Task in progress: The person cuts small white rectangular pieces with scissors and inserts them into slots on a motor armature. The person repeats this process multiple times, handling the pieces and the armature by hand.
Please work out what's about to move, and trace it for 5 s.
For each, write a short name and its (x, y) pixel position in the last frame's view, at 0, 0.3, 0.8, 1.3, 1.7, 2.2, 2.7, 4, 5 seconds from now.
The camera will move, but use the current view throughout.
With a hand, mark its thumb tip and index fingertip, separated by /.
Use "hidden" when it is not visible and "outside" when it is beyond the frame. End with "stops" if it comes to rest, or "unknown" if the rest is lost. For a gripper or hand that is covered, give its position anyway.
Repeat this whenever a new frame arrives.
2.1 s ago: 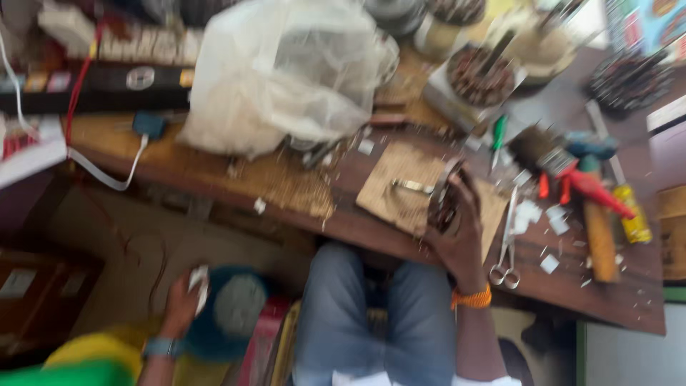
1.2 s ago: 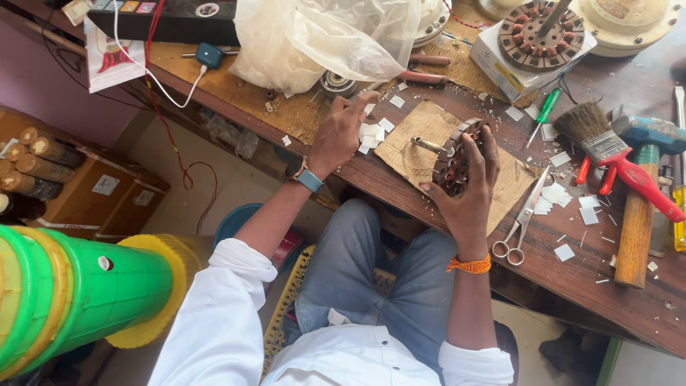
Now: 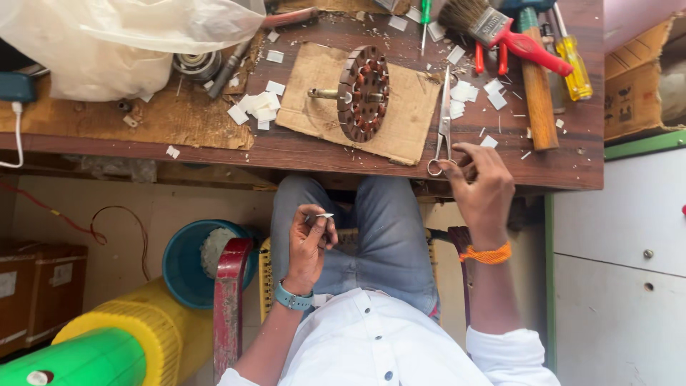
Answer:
metal scissors: (444, 127) (446, 132) (452, 140) (446, 212) (402, 228) (396, 226) (395, 229) (444, 156) (394, 156)
small white rectangular piece: (325, 216) (323, 211) (332, 216) (361, 190) (382, 186) (386, 196) (384, 199) (359, 188) (378, 211)
left hand: (324, 218)/(324, 216) (318, 219)/(321, 210) (327, 218)/(330, 214) (349, 191)/(358, 180) (379, 183)/(381, 175) (380, 195)/(383, 188) (380, 195)/(383, 190) (349, 193)/(355, 181) (373, 217)/(373, 211)
right hand: (439, 160)/(458, 145) (436, 178)/(453, 150) (443, 190)/(474, 148) (424, 229)/(425, 206) (402, 292)/(378, 259) (390, 291)/(373, 257) (394, 301)/(373, 255) (438, 207)/(452, 165) (384, 217)/(387, 204)

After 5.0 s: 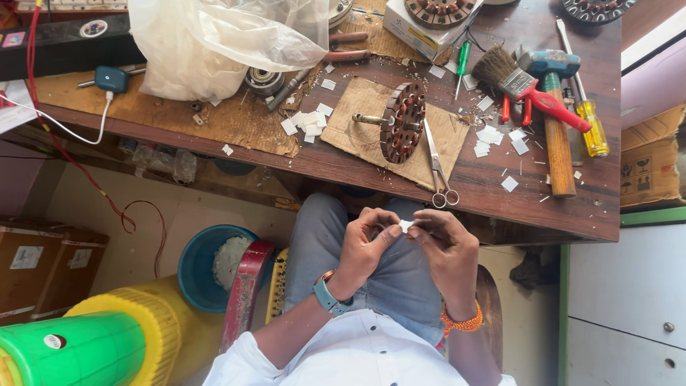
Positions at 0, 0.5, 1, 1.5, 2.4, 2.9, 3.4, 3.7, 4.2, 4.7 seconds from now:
slotted motor armature with shaft: (402, 123) (402, 123) (402, 123) (402, 123) (400, 126) (397, 125) (410, 135) (417, 125) (418, 125) (409, 140)
small white rectangular piece: (406, 225) (402, 242) (409, 244) (418, 118) (392, 111) (403, 107) hidden hidden hidden hidden
left hand: (401, 230)/(401, 225) (401, 260)/(396, 245) (411, 245)/(404, 240) (394, 135)/(371, 96) (393, 142)/(387, 99) (399, 142)/(389, 97) (411, 150)/(398, 113) (419, 133)/(408, 100) (427, 127)/(409, 93) (306, 120)/(293, 101)
right hand: (412, 231)/(416, 220) (406, 248)/(403, 243) (407, 247)/(417, 240) (423, 118)/(425, 112) (398, 109)/(400, 105) (405, 112)/(410, 105) (418, 230)/(405, 216) (555, 279)/(561, 261) (556, 242)/(566, 226) (545, 255)/(559, 243)

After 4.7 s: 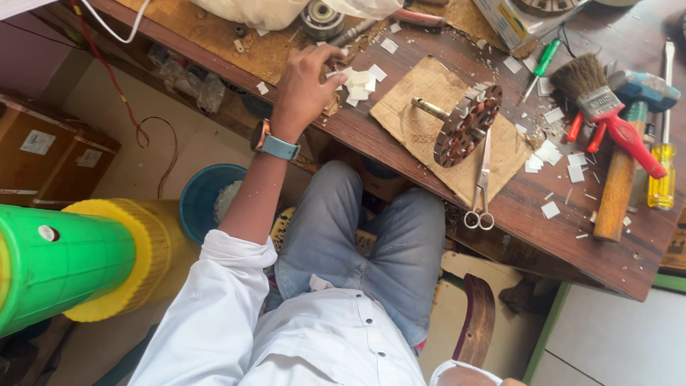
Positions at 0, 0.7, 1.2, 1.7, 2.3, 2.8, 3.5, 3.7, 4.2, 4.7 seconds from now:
metal scissors: (483, 180) (483, 180) (480, 186) (485, 247) (443, 268) (419, 258) (420, 253) (421, 249) (464, 254) (514, 170)
small white rectangular piece: hidden hidden hidden (343, 154) (430, 226) (419, 224) (422, 221) (422, 219) (422, 213) (381, 213)
left hand: (348, 79)/(340, 54) (313, 79)/(312, 47) (316, 87)/(313, 79) (341, 154)/(345, 151) (429, 222)/(434, 216) (419, 219)/(421, 218) (421, 216)/(423, 217) (422, 214)/(422, 218) (421, 208)/(422, 211) (377, 209)/(376, 209)
right hand: (570, 303)/(594, 295) (501, 237)/(502, 227) (472, 219)/(496, 196) (473, 251)/(497, 219) (409, 319)/(398, 275) (394, 314)/(386, 274) (392, 311)/(391, 273) (391, 307)/(393, 273) (432, 285)/(430, 270) (523, 210)/(536, 204)

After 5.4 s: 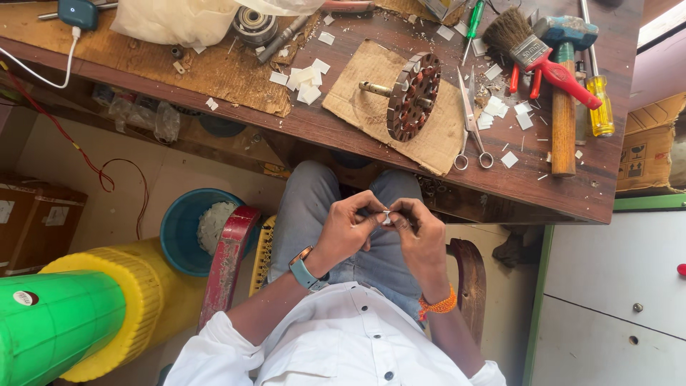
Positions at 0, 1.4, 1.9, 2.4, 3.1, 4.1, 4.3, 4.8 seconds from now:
slotted motor armature with shaft: (413, 96) (411, 96) (413, 91) (410, 83) (414, 70) (418, 74) (426, 69) (423, 84)
small white rectangular piece: (386, 218) (404, 110) hidden hidden hidden hidden hidden hidden
left hand: (386, 215)/(384, 215) (407, 129)/(391, 89) (410, 108)/(405, 61) (417, 101)/(412, 56) (429, 95)/(423, 49) (445, 69)/(419, 59) (438, 62)/(416, 67) (426, 87)/(412, 61)
right hand: (393, 214)/(393, 207) (413, 107)/(414, 104) (422, 74)/(424, 70) (424, 67)/(429, 63) (431, 66)/(433, 60) (467, 72)/(463, 70) (474, 102)/(466, 103) (472, 112)/(464, 111)

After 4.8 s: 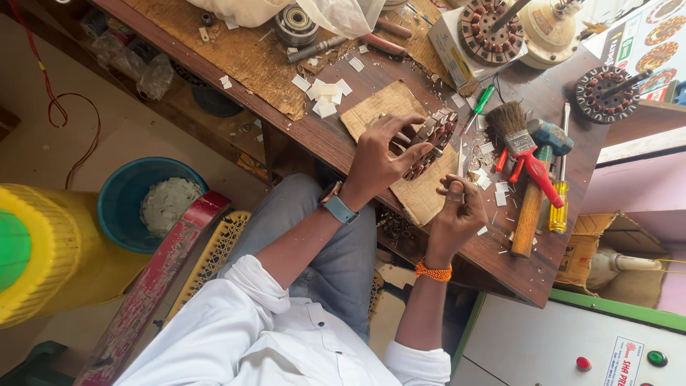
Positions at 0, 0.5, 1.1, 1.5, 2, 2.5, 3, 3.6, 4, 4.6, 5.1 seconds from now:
slotted motor armature with shaft: (429, 144) (428, 138) (414, 149) stops
metal scissors: (461, 167) (461, 167) (457, 180) (456, 186) (450, 234) (391, 259) (380, 261) (383, 256) (389, 257) (449, 171) (452, 173)
small white rectangular piece: hidden hidden (286, 122) (302, 175) (342, 197) (384, 224) (378, 231) (382, 231) (385, 223) (313, 230) (343, 248)
left hand: (428, 145)/(422, 119) (378, 110)/(378, 81) (277, 142)/(282, 116) (292, 172)/(304, 167) (334, 199)/(345, 184) (386, 221)/(385, 219) (381, 225)/(380, 226) (385, 223)/(384, 223) (386, 216)/(386, 218) (313, 229)/(312, 230) (340, 249)/(337, 250)
right hand: (457, 180)/(450, 176) (438, 165)/(436, 161) (451, 181)/(448, 178) (448, 227)/(471, 216) (437, 265)/(469, 239) (360, 315)/(352, 277) (349, 321)/(343, 280) (353, 312)/(351, 283) (360, 298)/(357, 288) (445, 208)/(444, 203) (346, 255)/(349, 245)

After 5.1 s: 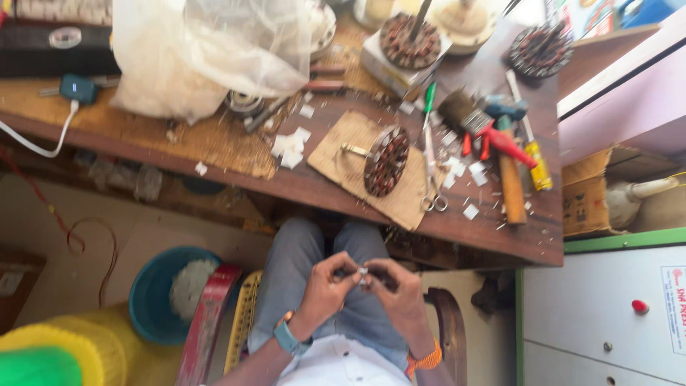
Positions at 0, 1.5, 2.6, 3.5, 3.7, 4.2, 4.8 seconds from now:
slotted motor armature with shaft: (386, 161) (386, 161) (387, 161) (401, 155) (400, 156) (396, 165) (392, 165)
left hand: (359, 276)/(357, 278) (378, 280)/(366, 283) (391, 174)/(381, 136) (401, 154)/(383, 145) (395, 152)/(382, 149) (367, 162)/(357, 148) (284, 145)/(272, 143)
right hand: (367, 280)/(367, 269) (373, 282)/(381, 280) (391, 156)/(396, 153) (409, 185)/(406, 179) (408, 183)/(405, 178) (417, 177)/(412, 173) (408, 179)/(403, 177)

